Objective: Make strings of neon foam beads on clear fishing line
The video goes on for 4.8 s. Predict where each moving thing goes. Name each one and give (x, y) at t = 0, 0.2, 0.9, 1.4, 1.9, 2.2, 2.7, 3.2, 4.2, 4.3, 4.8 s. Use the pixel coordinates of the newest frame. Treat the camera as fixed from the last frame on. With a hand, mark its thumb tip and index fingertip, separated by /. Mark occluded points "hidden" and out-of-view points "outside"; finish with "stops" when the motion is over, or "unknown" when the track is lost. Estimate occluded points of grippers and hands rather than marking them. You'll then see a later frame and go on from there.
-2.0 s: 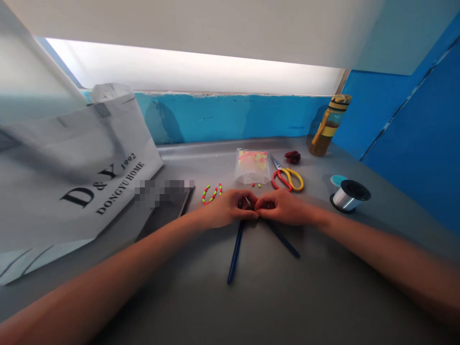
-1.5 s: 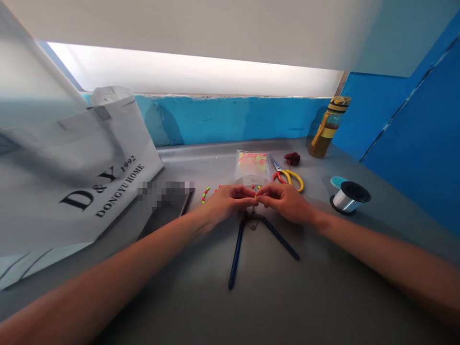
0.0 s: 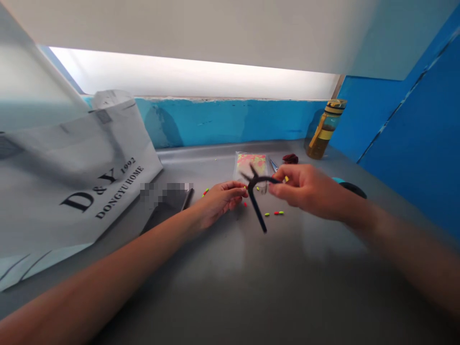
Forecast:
blue-handled pliers: (257, 186) (277, 164) (274, 185) (269, 192) (267, 192) (264, 191) (268, 189) stops
string of neon red and green beads: (270, 214) (271, 215) (270, 214) (269, 215) (269, 216) (269, 215) (265, 219) (265, 219) (264, 221) (257, 225) (261, 229)
left hand: (249, 192)/(247, 190) (251, 195)/(248, 194) (249, 194)/(249, 193) (249, 194)/(249, 193) (249, 191)/(248, 196) (253, 189)/(250, 197) (255, 195)/(256, 193) (257, 199)/(256, 203) (262, 215)/(261, 223) (262, 218)/(261, 225) (259, 215)/(263, 206)
right hand: (271, 192)/(280, 196) (275, 172)/(291, 182) (265, 191)/(266, 185) (260, 201)/(262, 194) (257, 199)/(262, 203) (257, 191)/(269, 203) (260, 183)/(272, 199) (261, 180)/(271, 197) stops

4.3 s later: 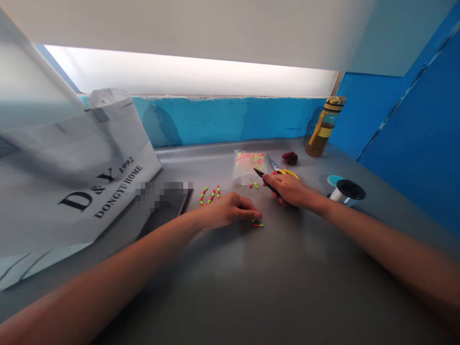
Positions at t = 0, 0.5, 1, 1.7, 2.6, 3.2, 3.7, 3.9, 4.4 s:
left hand: (261, 216)/(261, 223) (259, 213)/(263, 204) (255, 192)/(255, 194) (259, 201)/(259, 206) (260, 210)/(261, 214) (255, 212)/(260, 211) (255, 204)/(257, 189) (255, 205)/(259, 193) (247, 199)/(254, 200)

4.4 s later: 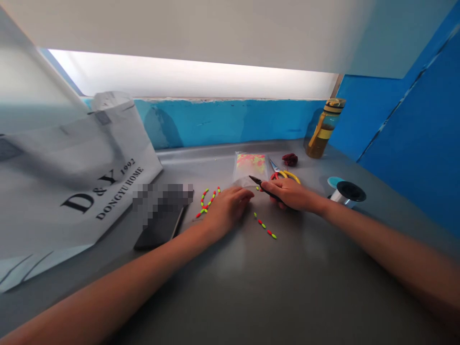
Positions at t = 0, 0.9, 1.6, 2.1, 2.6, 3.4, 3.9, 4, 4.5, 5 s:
blue-handled pliers: (267, 190) (264, 191) (262, 193) (262, 193) (262, 193) (261, 195) (266, 191) (266, 188) (253, 242) (250, 238)
left hand: (248, 201)/(254, 201) (243, 186)/(245, 178) (243, 182)/(242, 179) (243, 182)/(243, 180) (244, 183)/(243, 179) (247, 186)/(248, 187) (244, 182)/(244, 183) (243, 181)/(243, 182) (245, 180)/(243, 178) (249, 181)/(247, 181)
right hand: (261, 185)/(271, 200) (260, 190)/(263, 202) (258, 196)/(270, 208) (258, 197)/(271, 209) (258, 197)/(271, 209) (258, 199)/(268, 209) (257, 199)/(261, 199) (257, 203)/(261, 193) (258, 231)/(262, 238) (260, 231)/(273, 242)

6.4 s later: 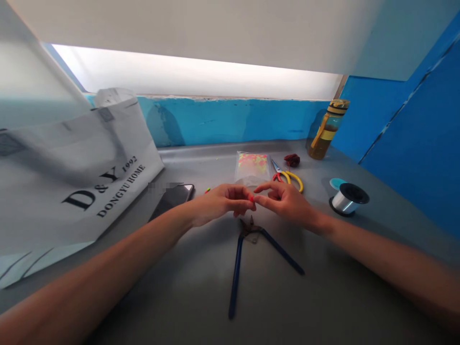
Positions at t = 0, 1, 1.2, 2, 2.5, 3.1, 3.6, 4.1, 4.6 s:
left hand: (254, 207)/(255, 206) (252, 226)/(254, 220) (252, 225)/(253, 220) (254, 227)/(255, 220) (254, 227)/(258, 219) (253, 229)/(253, 223) (253, 231)/(256, 224) (254, 228)/(256, 222) (253, 190)/(251, 187)
right hand: (255, 202)/(254, 197) (249, 226)/(250, 225) (249, 225)/(250, 223) (251, 225)/(254, 224) (255, 224)/(255, 224) (254, 226)/(254, 227) (252, 231)/(254, 232) (253, 228)/(253, 230) (257, 202)/(257, 208)

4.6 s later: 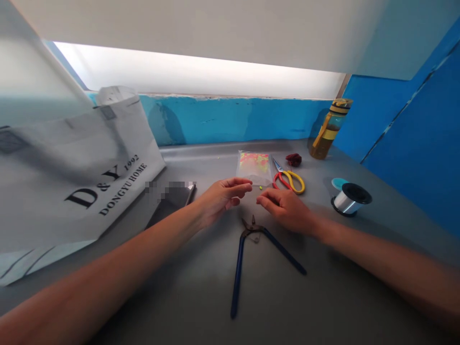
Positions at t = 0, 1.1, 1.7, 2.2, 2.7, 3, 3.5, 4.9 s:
blue-handled pliers: (253, 239) (253, 239) (282, 187) (280, 189) (270, 196) (269, 195) (268, 196) (275, 197)
string of neon red and green beads: hidden (264, 225) (277, 233) (277, 232) (277, 232) (277, 232) (277, 232) (255, 226)
left hand: (255, 189)/(252, 187) (256, 195)/(252, 195) (255, 195)/(251, 195) (255, 196)/(251, 195) (254, 195)/(251, 193) (254, 197)/(252, 195) (255, 197)/(251, 196) (261, 196)/(256, 204)
right hand: (259, 202)/(259, 207) (268, 243)/(274, 243) (282, 190)/(290, 189) (277, 195)/(271, 195) (266, 207)/(265, 196) (264, 207)/(265, 194) (261, 207)/(264, 197) (264, 188)/(266, 201)

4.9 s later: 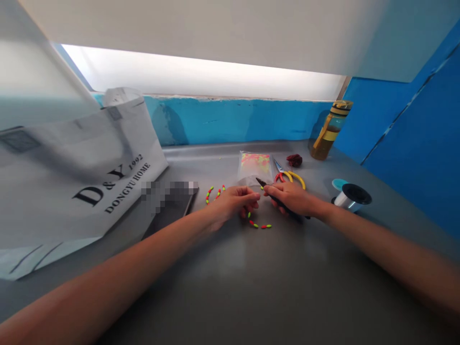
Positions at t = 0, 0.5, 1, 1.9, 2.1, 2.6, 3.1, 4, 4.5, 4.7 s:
string of neon red and green beads: (256, 225) (263, 230) (263, 228) (271, 226) stops
neon green foam bead: (262, 189) (262, 189) (262, 189) (262, 189) hidden hidden hidden (250, 182) stops
left hand: (262, 195)/(256, 203) (263, 200)/(261, 207) (265, 206)/(259, 211) (265, 212)/(270, 192) (266, 213)/(269, 193) (266, 211)/(268, 193) (256, 201)/(262, 198) (251, 181)/(250, 180) stops
right hand: (265, 188)/(267, 201) (265, 188)/(266, 198) (266, 186)/(266, 197) (266, 185)/(274, 199) (266, 186)/(273, 199) (266, 187)/(267, 198) (266, 188)/(268, 199) (261, 199)/(274, 211) (259, 203)/(269, 213) (260, 203)/(268, 213)

